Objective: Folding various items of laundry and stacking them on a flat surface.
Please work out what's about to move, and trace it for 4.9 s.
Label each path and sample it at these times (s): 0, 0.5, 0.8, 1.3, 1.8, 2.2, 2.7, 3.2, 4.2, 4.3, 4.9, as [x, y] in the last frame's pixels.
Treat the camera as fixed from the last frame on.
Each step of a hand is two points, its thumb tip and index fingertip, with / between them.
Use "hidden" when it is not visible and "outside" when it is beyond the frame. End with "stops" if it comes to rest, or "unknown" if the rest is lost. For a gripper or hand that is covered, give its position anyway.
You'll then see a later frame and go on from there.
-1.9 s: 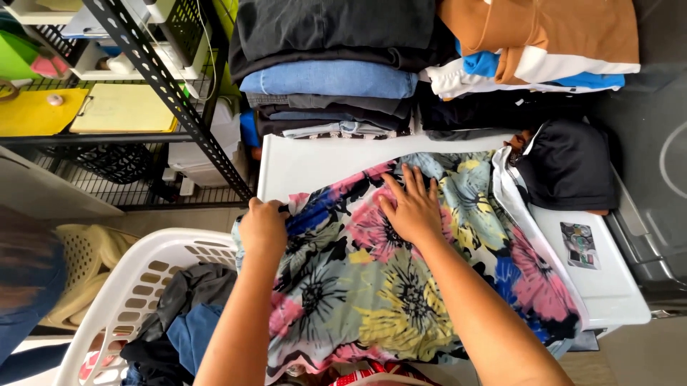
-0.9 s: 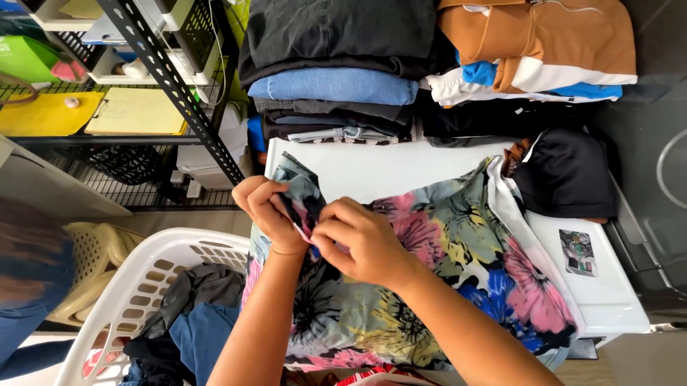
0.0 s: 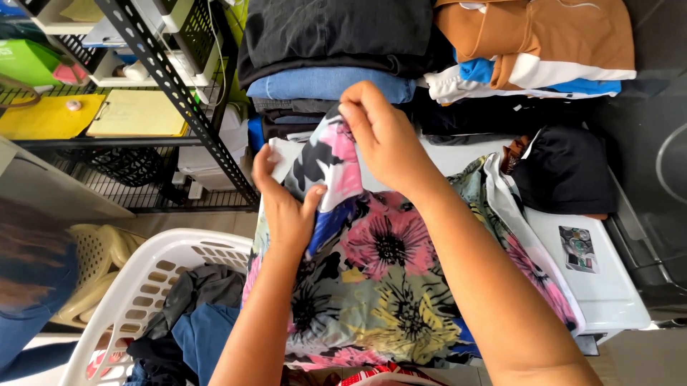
floral print shirt: [392, 268] [380, 260] [373, 259] [375, 244] [380, 240] [390, 245] [391, 239] [401, 246] [412, 251] [413, 248] [394, 245]
left hand: [327, 187]/[261, 148] [248, 114]/[235, 116] [286, 182]/[262, 151] [339, 204]/[318, 175] [340, 196]/[316, 170] [346, 222]/[334, 195] [386, 265]/[361, 223] [396, 270]/[388, 245] [397, 342]/[387, 329] [357, 334]/[357, 329] [239, 345]/[245, 322]
right hand: [344, 108]/[342, 103] [392, 157]/[393, 150] [422, 199]/[430, 178] [436, 170]/[436, 152] [509, 239]/[514, 232] [501, 267]/[513, 243] [541, 253]/[544, 241] [476, 308]/[471, 289] [440, 319]/[427, 306] [457, 316]/[442, 300] [522, 335]/[488, 305]

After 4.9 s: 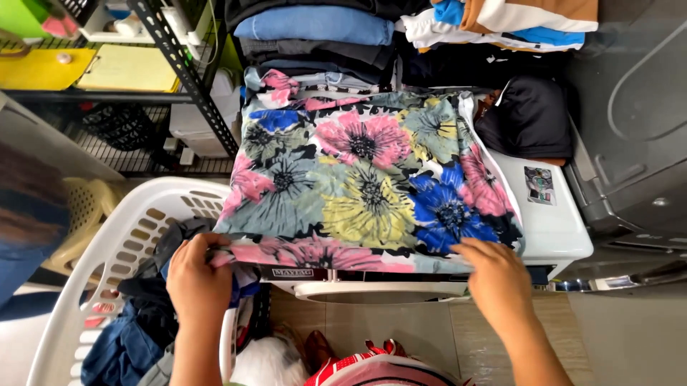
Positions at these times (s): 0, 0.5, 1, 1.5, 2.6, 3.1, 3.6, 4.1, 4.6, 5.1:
floral print shirt: [367, 182] [366, 173] [366, 169] [366, 172] [357, 170] [364, 170] [367, 173] [369, 183] [372, 177] [365, 193]
left hand: [216, 266]/[222, 245] [229, 231]/[240, 239] [313, 183]/[309, 157] [358, 213]/[341, 170] [197, 154]/[205, 159] [229, 185]/[215, 160] [298, 184]/[293, 163] [299, 96]/[276, 94] [261, 78]/[259, 79] [244, 197]/[218, 179]
right hand: [483, 271]/[454, 243] [528, 247]/[495, 241] [493, 193]/[498, 179] [505, 190]/[512, 191] [416, 212]/[422, 186] [419, 212]/[425, 185] [440, 186]/[439, 173] [468, 94]/[478, 94] [477, 96]/[479, 90] [508, 200]/[493, 194]

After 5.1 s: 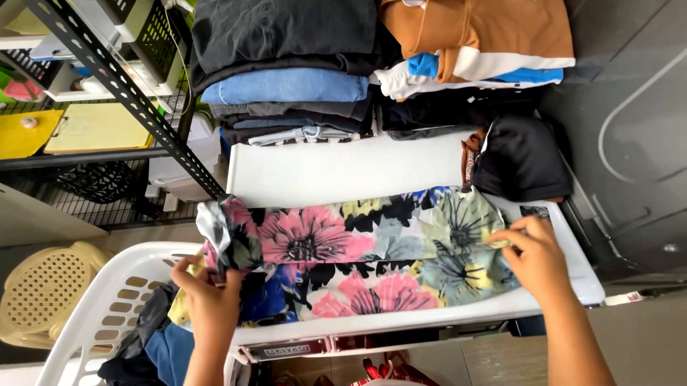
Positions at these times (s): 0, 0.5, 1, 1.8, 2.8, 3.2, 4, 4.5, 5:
floral print shirt: [360, 257] [350, 266] [354, 265] [428, 266] [354, 267] [347, 267] [326, 227] [373, 227] [384, 243]
left hand: [231, 278]/[201, 266] [244, 260]/[234, 256] [271, 255]/[242, 238] [335, 261]/[318, 236] [257, 292]/[263, 280] [425, 341]/[429, 278] [196, 290]/[212, 278] [214, 288]/[227, 277] [346, 264]/[326, 246]
right hand: [508, 246]/[492, 241] [505, 236]/[507, 231] [485, 227]/[502, 227] [611, 222]/[590, 218] [358, 245]/[349, 227] [440, 272]/[437, 236] [313, 165]/[307, 165] [475, 195]/[479, 180] [389, 294]/[382, 273]

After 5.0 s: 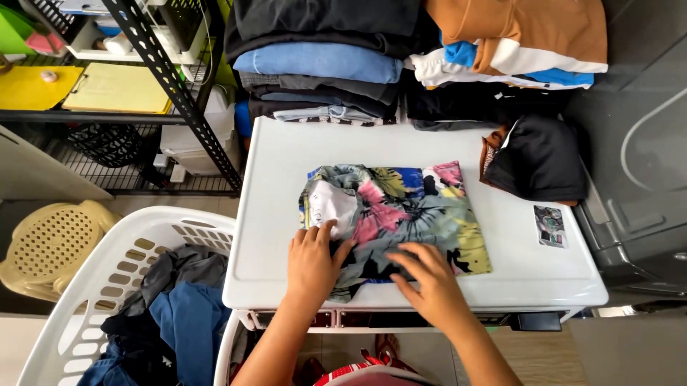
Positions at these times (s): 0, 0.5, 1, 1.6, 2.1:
left hand: [352, 242]/[334, 224] [329, 231]/[327, 240] [327, 196]/[323, 185] [406, 253]/[384, 206] [397, 241]/[376, 205]
right hand: [393, 275]/[388, 254] [389, 277]/[380, 262] [399, 277]/[386, 264] [423, 193]/[429, 171] [454, 223]/[449, 223]

